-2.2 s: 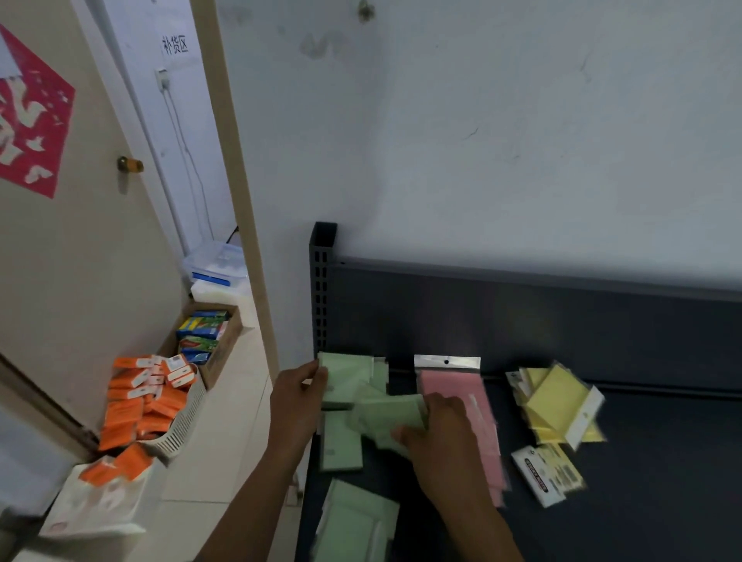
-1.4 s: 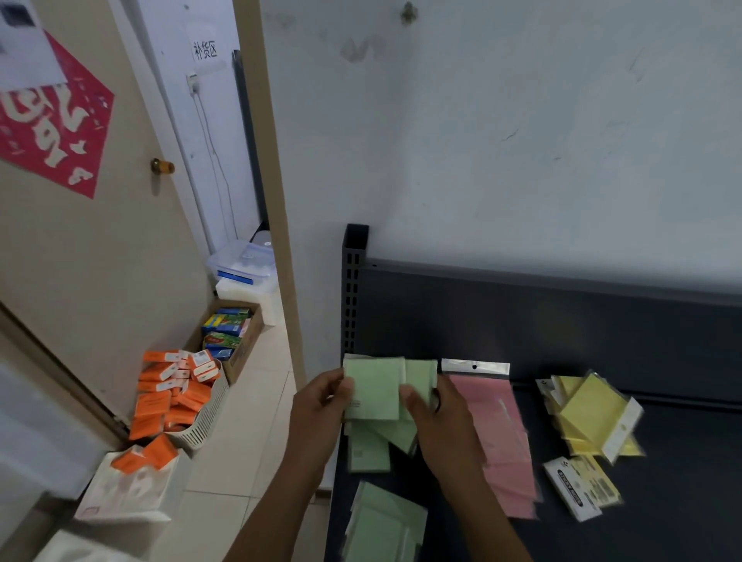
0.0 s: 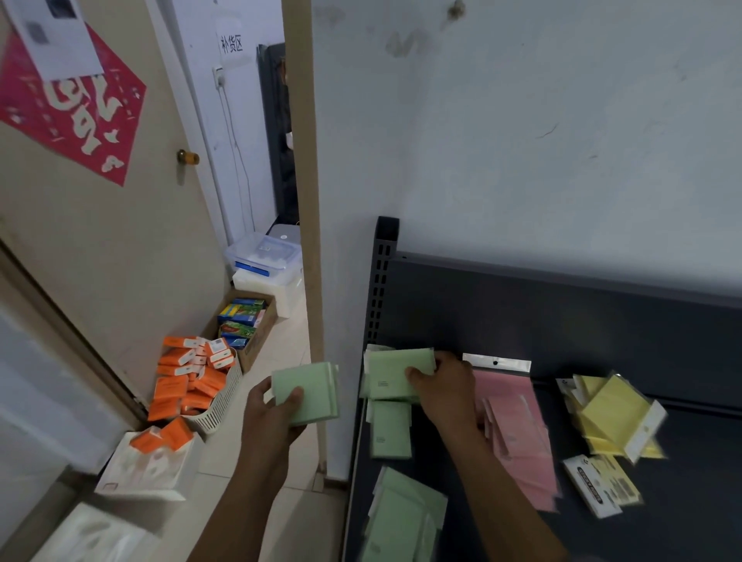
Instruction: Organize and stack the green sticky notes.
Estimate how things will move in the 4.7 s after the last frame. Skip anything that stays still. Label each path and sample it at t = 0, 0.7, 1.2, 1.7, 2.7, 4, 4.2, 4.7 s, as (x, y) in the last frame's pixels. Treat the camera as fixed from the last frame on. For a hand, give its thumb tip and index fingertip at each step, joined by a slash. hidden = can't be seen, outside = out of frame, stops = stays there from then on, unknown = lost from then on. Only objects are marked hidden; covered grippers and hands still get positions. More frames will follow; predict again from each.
bunch of square green sticky notes: (306, 393) (322, 395) (356, 389) (352, 384) (380, 440) (390, 458) (394, 465) (394, 468)
small green sticky note packs: (391, 430) (391, 430) (391, 430) (391, 430) (447, 453) (427, 520) (448, 523) (509, 552)
pile of square green sticky note packs: (403, 517) (403, 517) (403, 517) (403, 517) (403, 517) (403, 517) (403, 517) (442, 532)
left hand: (301, 391)/(282, 371) (317, 393)/(300, 372) (350, 385)/(339, 367) (346, 375)/(332, 360) (369, 428)/(358, 392) (386, 452)/(378, 431) (391, 473)/(376, 437) outside/(444, 511)
right hand: (406, 370)/(421, 365) (418, 357)/(424, 356) (413, 378)/(411, 372) (432, 375)/(422, 373) (440, 494)/(455, 453) (387, 545)/(445, 505) (423, 552)/(468, 508) outside/(525, 539)

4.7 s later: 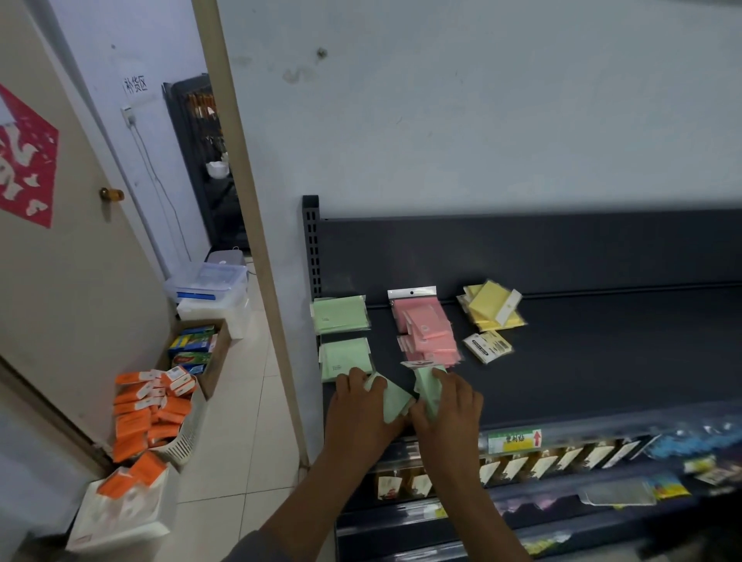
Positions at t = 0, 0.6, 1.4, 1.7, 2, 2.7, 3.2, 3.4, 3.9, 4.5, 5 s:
small green sticky note packs: (429, 388) (421, 388) (398, 382) (384, 374) (381, 371) (365, 344) (383, 353) (379, 370) (386, 385) (367, 394) (358, 384)
pile of square green sticky note packs: (388, 397) (358, 347) (369, 371) (364, 360) (364, 355) (339, 352) (348, 349) stops
left hand: (414, 412)/(385, 379) (373, 347)/(349, 327) (349, 348)/(333, 336) (359, 360)/(349, 352) (350, 356)/(344, 362) (351, 372)/(334, 347) (352, 372)/(334, 341) (352, 369)/(336, 338) (376, 405)/(376, 388) (369, 423)/(360, 375) (335, 402)/(341, 366)
right hand: (416, 407)/(435, 373) (414, 409)/(426, 372) (390, 395)/(399, 362) (377, 384)/(381, 358) (372, 381)/(383, 352) (360, 353)/(364, 328) (376, 366)/(385, 336) (370, 384)/(382, 354) (377, 390)/(395, 376) (384, 407)/(378, 396) (378, 409)/(379, 386)

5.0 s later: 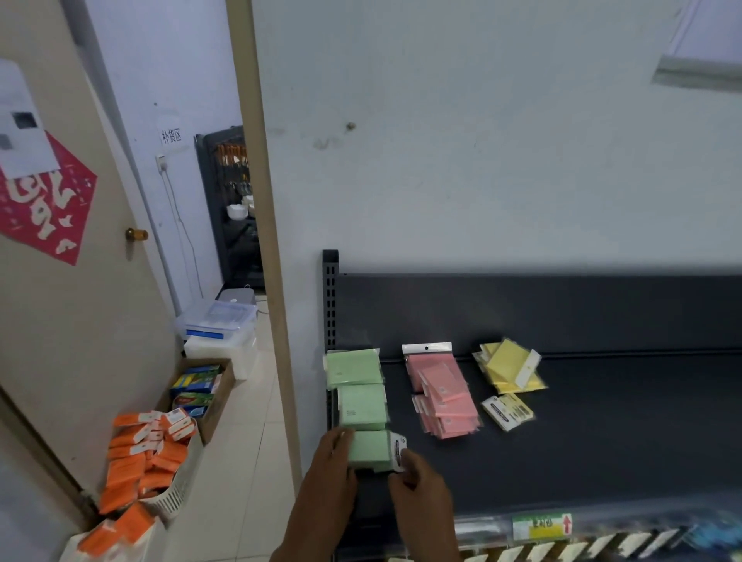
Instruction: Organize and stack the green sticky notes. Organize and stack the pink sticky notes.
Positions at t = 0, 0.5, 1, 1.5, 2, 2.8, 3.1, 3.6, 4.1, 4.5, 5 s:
small green sticky note packs: (371, 448) (369, 443) (369, 433) (359, 446) stops
bunch of square pink sticky notes: (444, 382) (444, 382) (444, 382) (444, 382) (449, 397) (439, 424) (453, 452) (416, 407) (432, 400) (445, 404) (452, 415)
small pink sticky note packs: hidden hidden hidden hidden (455, 377) (497, 392) (467, 399) (444, 411) (476, 404) (476, 471) (460, 472)
left hand: (346, 469)/(354, 428) (356, 448)/(350, 409) (347, 407)/(348, 398) (410, 382)/(404, 366) (452, 394)/(436, 386) (421, 429)/(412, 392) (435, 457)/(426, 425) (403, 411)/(392, 381) (413, 401)/(404, 377) (423, 403)/(415, 383) (437, 419)/(429, 403)
right hand: (393, 481)/(394, 453) (385, 455)/(391, 414) (361, 437)/(369, 396) (436, 388)/(448, 367) (458, 389)/(467, 366) (503, 406)/(512, 387) (475, 412)/(481, 390) (437, 427)/(451, 407) (475, 418)/(490, 404) (501, 506)/(494, 477) (476, 485)/(466, 450)

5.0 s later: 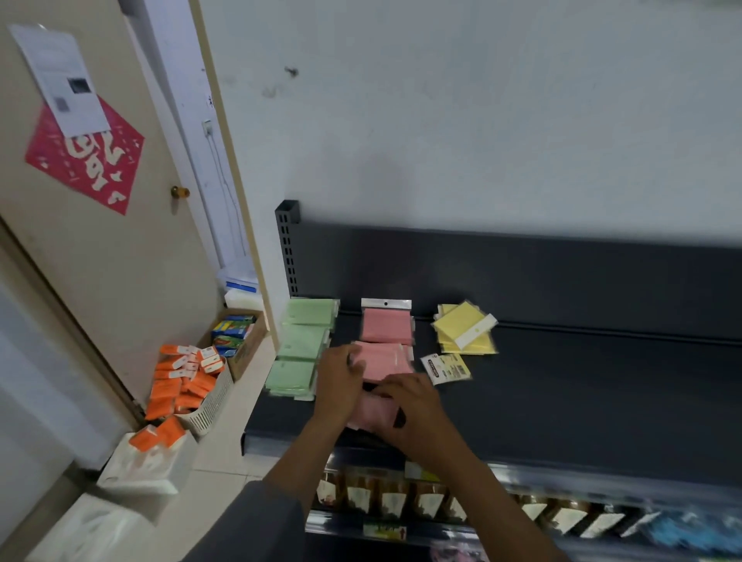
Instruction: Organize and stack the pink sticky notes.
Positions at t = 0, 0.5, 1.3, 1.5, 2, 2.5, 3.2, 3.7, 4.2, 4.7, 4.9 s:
bunch of square pink sticky notes: (372, 360) (343, 355) (347, 348) (360, 351) (376, 359) (374, 353) stops
wide pink sticky note pack: (382, 359) (382, 359) (382, 359) (382, 359) hidden hidden (387, 339) (401, 294) (373, 318) (383, 319) (383, 319)
left hand: (359, 363)/(358, 349) (322, 355)/(328, 338) (326, 346)/(330, 332) (338, 349)/(345, 340) (387, 377)/(367, 357) (376, 359)/(364, 349) (356, 358)/(364, 337) (370, 370)/(369, 344) (367, 366)/(368, 336) (366, 355)/(344, 318) (365, 355)/(354, 317)
right hand: (371, 421)/(374, 391) (392, 385)/(401, 366) (355, 434)/(361, 404) (372, 423)/(375, 397) (391, 379)/(388, 353) (396, 379)/(386, 352) (404, 347)/(395, 344) (422, 285)/(420, 281) (415, 330)/(403, 328) (415, 363)/(408, 357) (403, 362)/(399, 358)

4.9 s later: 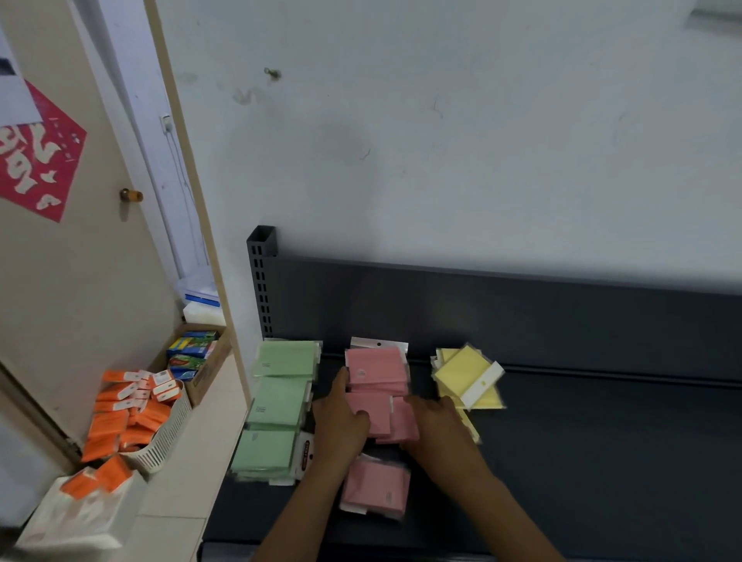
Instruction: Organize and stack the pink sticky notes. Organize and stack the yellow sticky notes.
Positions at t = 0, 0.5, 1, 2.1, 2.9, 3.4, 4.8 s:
small pink sticky note packs: (376, 487) (376, 487) (376, 487) (388, 483) (370, 468) (373, 468) (396, 469)
wide yellow sticky note pack: (466, 373) (466, 373) (466, 373) (466, 373) (466, 373) (466, 373) (492, 359)
left hand: (357, 417)/(342, 367) (352, 418)/(331, 382) (353, 392)/(344, 366) (376, 451)/(372, 431) (354, 489)/(356, 458) (356, 473)/(360, 447) (466, 354)/(475, 358)
right hand: (403, 428)/(397, 422) (391, 435)/(380, 406) (395, 404)/(390, 380) (376, 526)/(386, 457) (380, 489)/(375, 454) (377, 480)/(384, 436) (505, 401)/(495, 384)

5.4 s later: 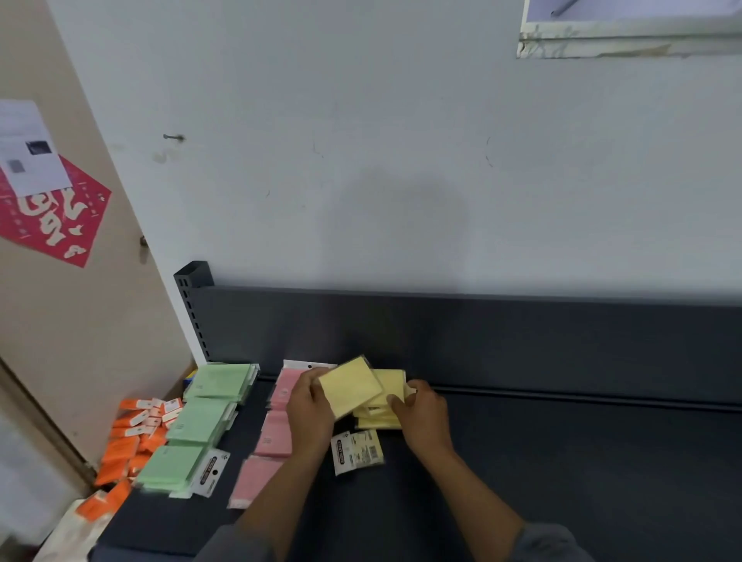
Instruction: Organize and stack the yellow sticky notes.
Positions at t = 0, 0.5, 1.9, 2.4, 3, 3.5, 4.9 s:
wide yellow sticky note pack: (349, 386) (328, 376) (392, 394) (387, 393) (387, 393) (387, 393) (363, 393)
square yellow sticky note pack: (387, 386) (381, 387) (378, 437) (383, 423) (409, 419) (381, 451) (367, 457)
small yellow packs with white label: (357, 451) (357, 451) (357, 451) (357, 451) (384, 481) (396, 519) (396, 519)
left hand: (315, 379)/(329, 372) (292, 377)/(303, 367) (350, 393)/(362, 387) (345, 413)/(354, 410) (385, 472)/(381, 455) (372, 457)/(360, 455) (340, 397)/(339, 384)
right hand: (386, 398)/(404, 388) (371, 395)/(394, 394) (380, 446)/(381, 432) (385, 427)/(385, 423) (411, 423)/(412, 409) (387, 464)/(400, 448) (425, 411)/(419, 413)

